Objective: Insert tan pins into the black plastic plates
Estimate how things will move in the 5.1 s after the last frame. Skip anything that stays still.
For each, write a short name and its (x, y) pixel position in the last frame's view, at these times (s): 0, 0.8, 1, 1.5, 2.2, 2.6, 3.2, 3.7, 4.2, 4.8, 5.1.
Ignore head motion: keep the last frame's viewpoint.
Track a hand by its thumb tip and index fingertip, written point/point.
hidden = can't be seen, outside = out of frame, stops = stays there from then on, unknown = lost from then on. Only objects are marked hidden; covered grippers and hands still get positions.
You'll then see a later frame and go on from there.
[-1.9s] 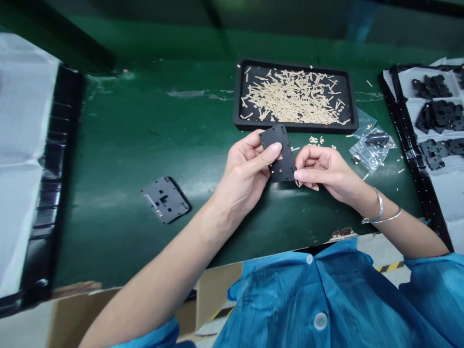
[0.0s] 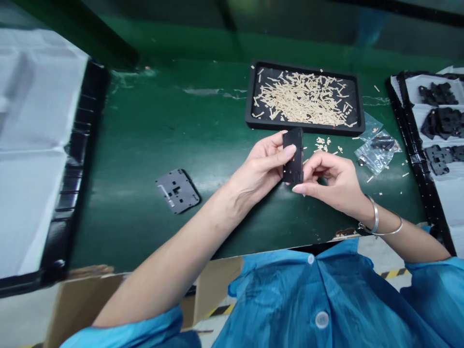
black plastic plate: (293, 157) (294, 156) (293, 156) (294, 157) (293, 156) (293, 152) (290, 148) (289, 147) (319, 84) (331, 46) (331, 46)
left hand: (306, 149)/(292, 157) (310, 151)/(291, 156) (310, 151)/(291, 157) (311, 152)/(291, 155) (309, 149)/(291, 155) (305, 146)/(290, 152) (300, 141)/(287, 143) (299, 139)/(288, 144) (291, 137)/(282, 127) (293, 143)/(292, 139) (295, 144)/(294, 141)
right hand: (287, 195)/(304, 184) (297, 183)/(304, 180) (296, 188)/(307, 180) (295, 190)/(306, 180) (296, 189)/(306, 178) (298, 181)/(304, 175) (304, 163)/(308, 167) (307, 156)/(306, 160) (337, 97)/(341, 99) (364, 94)/(361, 94) (368, 151)/(364, 155)

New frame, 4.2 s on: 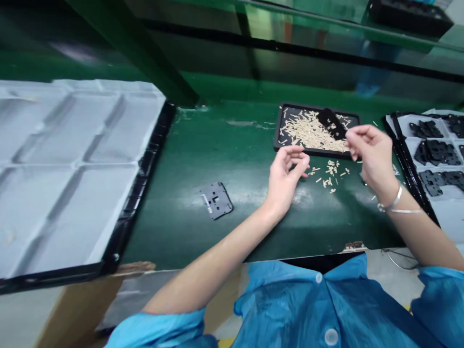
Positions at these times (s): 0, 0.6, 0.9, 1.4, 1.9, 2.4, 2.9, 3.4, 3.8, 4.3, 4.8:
black plastic plate: (331, 124) (340, 100) stops
clear plastic bag of small parts: (380, 173) (380, 173) (379, 177) (381, 171) (383, 172) (390, 172) (372, 179) (375, 186) (371, 191) (377, 175) (379, 172)
left hand: (310, 160)/(302, 152) (311, 164)/(310, 162) (313, 165)/(311, 163) (313, 165)/(312, 164) (316, 169)/(315, 168) (321, 173)/(320, 174) (321, 173)/(320, 174) (324, 175)/(321, 176) (328, 184)/(325, 185) (327, 188)/(328, 191) (329, 189)/(330, 193)
right hand: (344, 132)/(347, 133) (364, 129)/(361, 129) (369, 172)/(366, 175) (367, 179)/(368, 180) (373, 192)/(367, 183) (376, 183)/(376, 172) (373, 187)/(368, 190) (391, 166)/(388, 172) (373, 175)/(376, 177) (381, 178)/(382, 178) (357, 205)/(358, 216)

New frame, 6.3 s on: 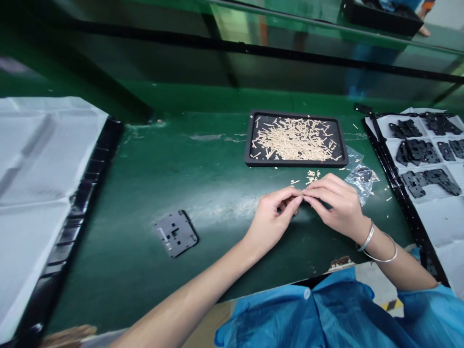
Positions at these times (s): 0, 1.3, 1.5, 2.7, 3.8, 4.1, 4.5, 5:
black plastic plate: (176, 233) (176, 233) (176, 233) (176, 233) (176, 233) (176, 233) (176, 233) (190, 216)
tiny black and gold component: (302, 194) (301, 192) (303, 197) (301, 200) (306, 207) (299, 219) (318, 214) (333, 229)
left hand: (303, 198)/(305, 206) (305, 191)/(302, 201) (305, 195)/(303, 201) (302, 196)/(296, 205) (309, 203)/(297, 200) (312, 205)/(301, 203) (231, 203)/(213, 205) (206, 213)/(187, 221)
right hand: (307, 196)/(300, 200) (306, 194)/(304, 195) (308, 192)/(307, 199) (325, 180)/(316, 186) (303, 202)/(311, 201) (305, 208)/(312, 208) (311, 201)/(315, 200) (317, 216)/(321, 212)

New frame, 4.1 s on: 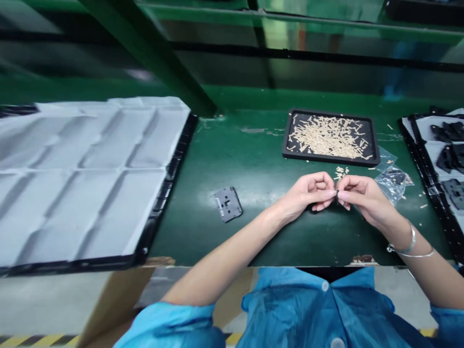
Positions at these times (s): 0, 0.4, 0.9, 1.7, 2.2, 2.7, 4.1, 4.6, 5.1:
black plastic plate: (228, 204) (228, 204) (237, 190) (324, 191) (319, 176) (318, 178) stops
tiny black and gold component: (337, 194) (342, 192) (347, 202) (342, 194) (336, 188) (331, 192) stops
left hand: (340, 193)/(328, 192) (270, 184)/(256, 183) (248, 190)/(234, 194) (330, 192)/(328, 190) (326, 176)/(310, 175) (326, 179)/(307, 178) stops
right hand: (334, 195)/(339, 198) (340, 190)/(343, 192) (345, 203)/(348, 202) (340, 191)/(344, 192) (336, 190)/(341, 191) (335, 194)/(337, 197) (334, 194)/(337, 197) stops

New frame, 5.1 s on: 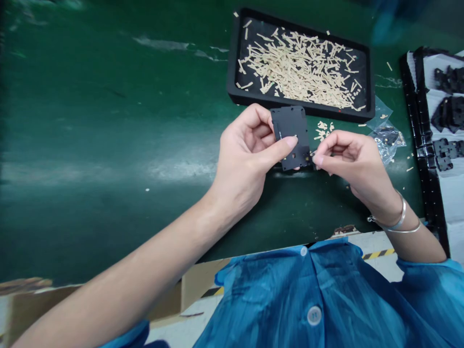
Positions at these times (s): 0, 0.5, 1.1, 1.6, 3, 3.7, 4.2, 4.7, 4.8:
right hand: (313, 161)/(320, 164) (314, 161)/(322, 166) (310, 160)/(316, 163) (308, 160)/(313, 163) (308, 158)/(315, 161) (311, 157)/(317, 161) (311, 146)/(315, 157) (302, 158)/(314, 161) (302, 160)/(313, 159)

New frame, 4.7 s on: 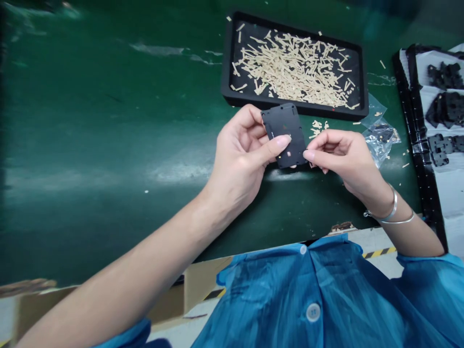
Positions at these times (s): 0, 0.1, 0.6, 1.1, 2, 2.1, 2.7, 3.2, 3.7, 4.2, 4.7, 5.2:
black plastic plate: (284, 135) (284, 135) (281, 131) (281, 130) (285, 130) (288, 127) (288, 140) (285, 138) (287, 137) (288, 140) (284, 138) (287, 135)
left hand: (299, 139)/(269, 132) (298, 139)/(268, 131) (294, 134)/(266, 127) (292, 134)/(268, 128) (294, 135)/(276, 127) (296, 136)/(280, 124) (295, 126)/(279, 126) (298, 129)/(278, 129) (300, 124)/(279, 129) (303, 129)/(284, 135) (282, 114)/(285, 134) (292, 113)/(285, 140)
right hand: (296, 156)/(308, 159) (295, 158)/(307, 157) (306, 143)/(309, 152) (305, 149)/(308, 154) (300, 158)/(311, 156) (304, 156)/(311, 156) (304, 152)/(306, 159) (309, 149)/(315, 160) (307, 141)/(313, 146) (297, 150)/(309, 155) (299, 152)/(306, 151) (304, 148)/(311, 144)

